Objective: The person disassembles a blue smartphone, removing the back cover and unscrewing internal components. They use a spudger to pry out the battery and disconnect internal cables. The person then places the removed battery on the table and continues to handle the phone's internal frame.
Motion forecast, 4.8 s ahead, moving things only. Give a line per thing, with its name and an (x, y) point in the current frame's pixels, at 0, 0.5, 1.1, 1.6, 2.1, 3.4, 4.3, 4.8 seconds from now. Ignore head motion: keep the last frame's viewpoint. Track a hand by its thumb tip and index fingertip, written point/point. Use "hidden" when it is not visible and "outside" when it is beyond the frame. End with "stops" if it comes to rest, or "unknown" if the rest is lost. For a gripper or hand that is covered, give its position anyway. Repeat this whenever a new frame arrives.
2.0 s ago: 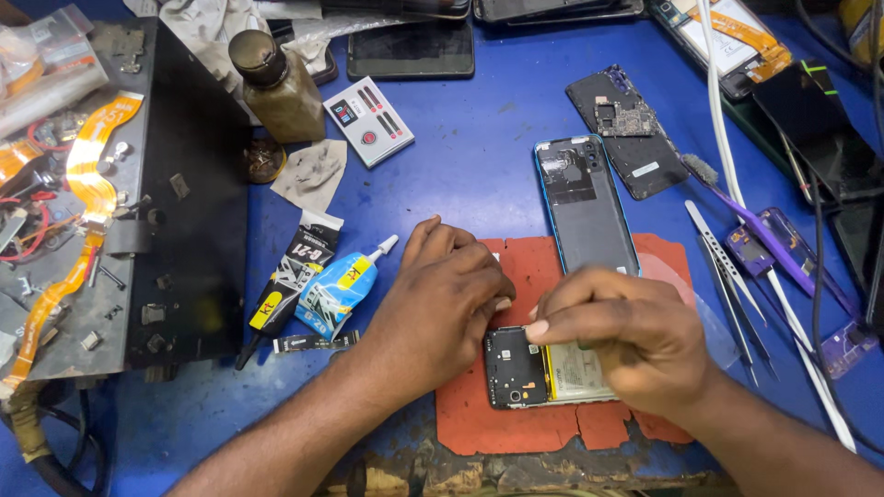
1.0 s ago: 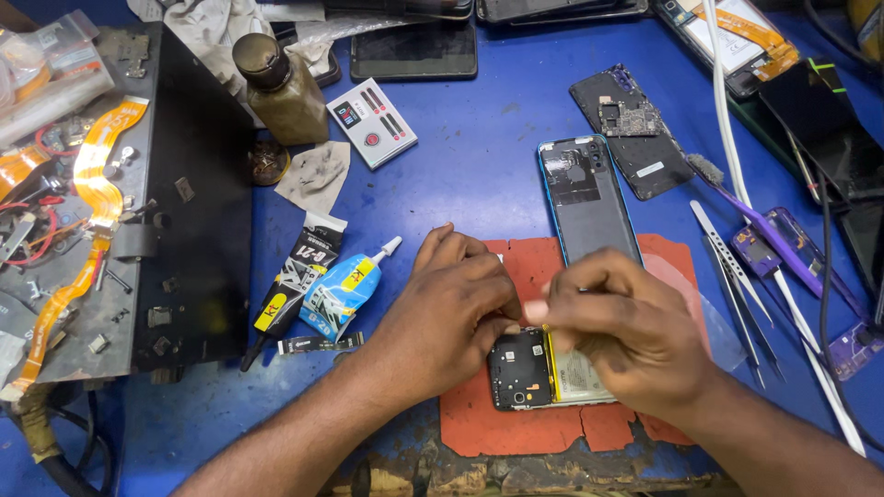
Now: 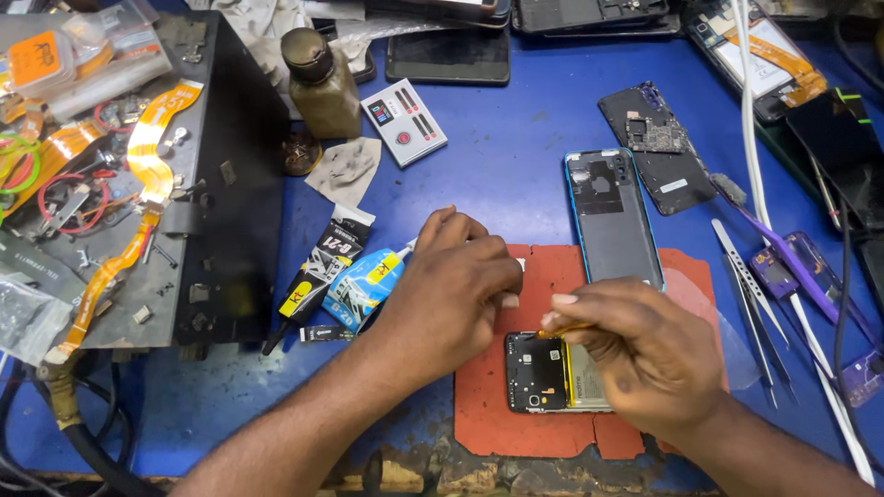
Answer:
orange precision screwdriver: (566, 329) (539, 333) (531, 333) (524, 333) (525, 336) hidden hidden hidden
left hand: (505, 298)/(510, 290) (496, 294)/(492, 288) (468, 286)/(479, 286) (483, 303)/(490, 302) (497, 323)/(498, 316) (493, 307)/(500, 292) (495, 328)/(502, 320) (497, 340)/(502, 332)
right hand: (589, 328)/(564, 301) (587, 338)/(546, 306) (562, 341)/(516, 328) (555, 338)/(510, 312) (558, 335)/(515, 310) (559, 371)/(503, 358) (562, 351)/(513, 340) (578, 357)/(534, 323)

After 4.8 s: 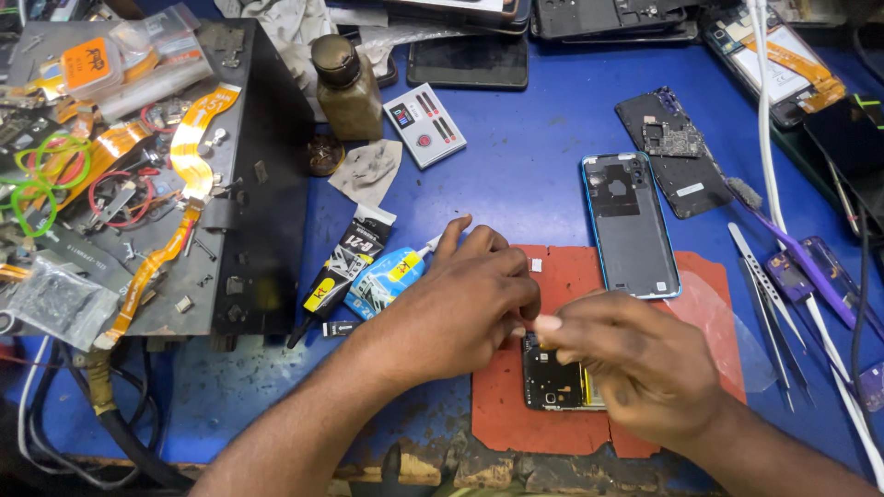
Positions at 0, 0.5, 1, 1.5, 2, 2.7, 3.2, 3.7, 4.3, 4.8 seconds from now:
orange precision screwdriver: hidden (564, 344) hidden hidden hidden (564, 343) (554, 345) hidden hidden (590, 335)
left hand: (512, 333)/(517, 324) (501, 299)/(504, 297) (501, 298)/(504, 292) (515, 328)/(520, 314) (516, 329)/(523, 316) (520, 355)/(538, 342) (511, 338)/(529, 327) (513, 342)/(534, 329) (508, 343)/(528, 328) (524, 360)/(526, 348)
right hand: (594, 351)/(551, 316) (581, 342)/(561, 308) (579, 377)/(542, 375) (589, 358)/(544, 353) (568, 349)/(533, 334) (602, 342)/(579, 311) (591, 347)/(556, 316) (560, 358)/(532, 351) (598, 360)/(548, 339) (610, 335)/(617, 308)

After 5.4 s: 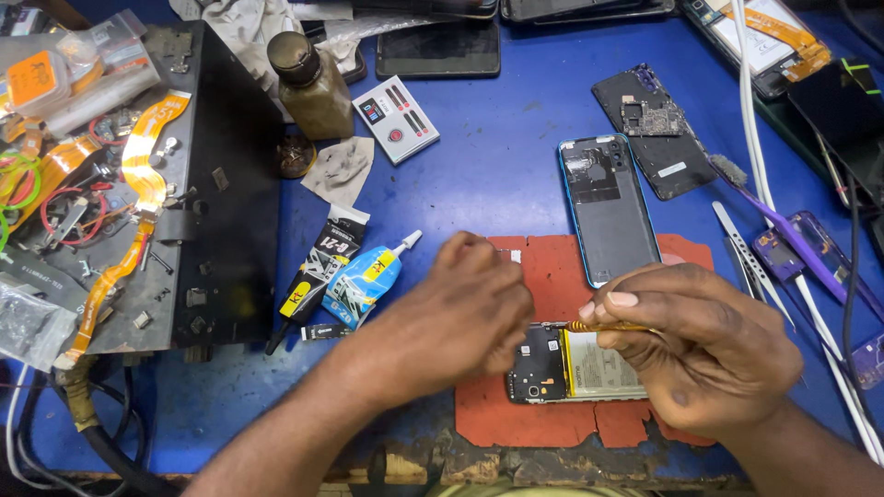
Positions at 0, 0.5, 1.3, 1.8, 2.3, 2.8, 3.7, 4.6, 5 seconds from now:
left hand: (511, 343)/(506, 322) (485, 297)/(479, 276) (473, 293)/(483, 275) (496, 327)/(488, 312) (501, 343)/(502, 322) (494, 365)/(507, 341) (488, 289)/(482, 277) (501, 357)/(506, 340) (503, 360)/(511, 343)
right hand: (601, 327)/(619, 293) (552, 370)/(533, 347) (550, 395)/(503, 391) (560, 384)/(504, 388) (547, 383)/(494, 371) (556, 373)/(518, 359) (533, 408)/(508, 417) (564, 384)/(518, 383) (565, 384)/(517, 381)

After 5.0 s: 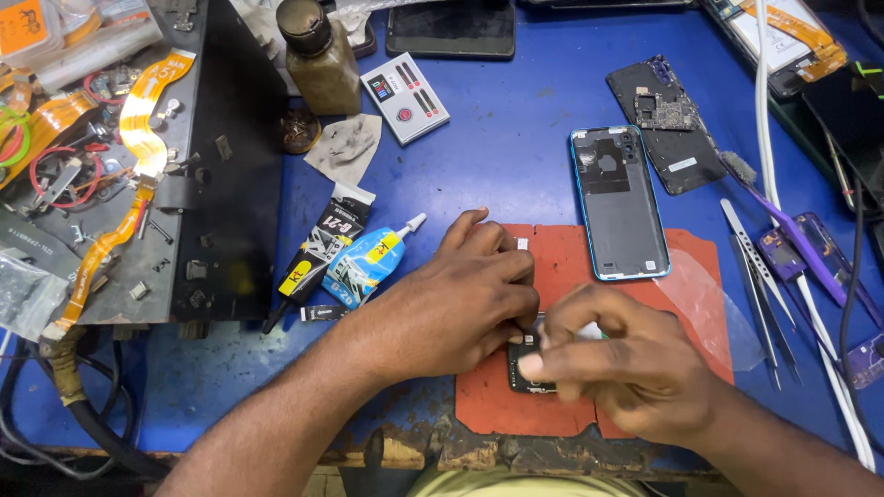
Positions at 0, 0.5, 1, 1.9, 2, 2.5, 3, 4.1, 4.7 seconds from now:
left hand: (513, 347)/(521, 331) (514, 369)/(530, 343) (487, 277)/(492, 275) (509, 327)/(513, 303) (512, 333)/(514, 306) (510, 334)/(511, 309) (510, 334)/(509, 309) (498, 283)/(507, 265) (501, 289)/(509, 276)
right hand: (574, 373)/(530, 368) (586, 371)/(554, 354) (566, 381)/(523, 368) (529, 413)/(492, 410) (542, 405)/(498, 418) (546, 410)/(497, 404) (549, 394)/(500, 396) (579, 371)/(566, 343) (574, 387)/(545, 365)

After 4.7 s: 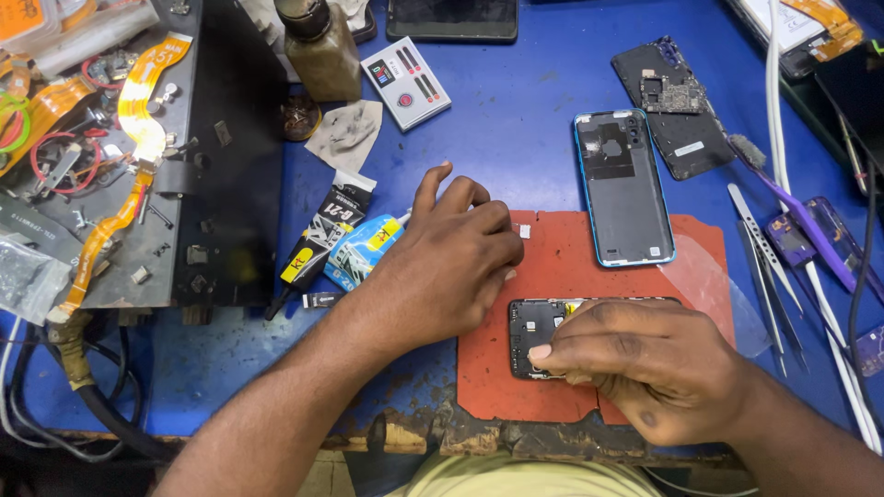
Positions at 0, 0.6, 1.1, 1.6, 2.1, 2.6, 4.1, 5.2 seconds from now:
opened smartphone body with battery: (573, 313) (573, 313) (573, 313) (573, 313) (573, 313) (573, 313) (573, 313) (568, 334)
black plastic motherboard cover: (532, 334) (532, 334) (532, 334) (532, 334) (532, 334) (532, 334) (470, 330) (427, 317)
orange precision screwdriver: hidden hidden (561, 352) (597, 347) (633, 341) (671, 335) (687, 316) (733, 304)
left hand: (504, 276)/(511, 263) (520, 328)/(533, 304) (522, 334)/(543, 305) (520, 335)/(542, 306) (520, 344)/(540, 323) (498, 301)/(505, 291) (486, 361)/(472, 288) (506, 359)/(554, 337)
right hand: (576, 374)/(548, 352) (574, 425)/(538, 422) (576, 385)/(560, 370) (602, 385)/(564, 368) (599, 380)/(571, 358) (687, 342)/(703, 276) (690, 328)/(695, 281) (563, 391)/(631, 307)

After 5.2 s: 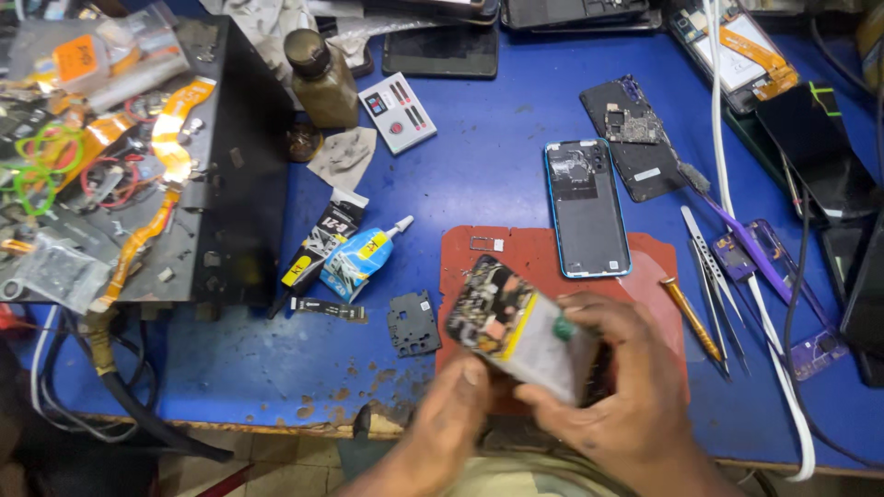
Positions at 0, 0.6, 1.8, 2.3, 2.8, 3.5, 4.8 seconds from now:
opened smartphone body with battery: (525, 333) (543, 355) (538, 337) (529, 327) (529, 341) (530, 346) (529, 359)
left hand: (474, 355)/(522, 340) (494, 336)/(561, 338) (503, 347)/(546, 314) (541, 350)/(547, 301) (546, 366)/(541, 312) (547, 374)/(527, 302) (495, 329)/(550, 310)
right hand: (523, 385)/(579, 309) (578, 350)/(577, 328) (561, 363)/(601, 332) (572, 369)/(592, 337) (591, 348)/(614, 338) (583, 362)/(602, 343) (578, 375)/(594, 376)

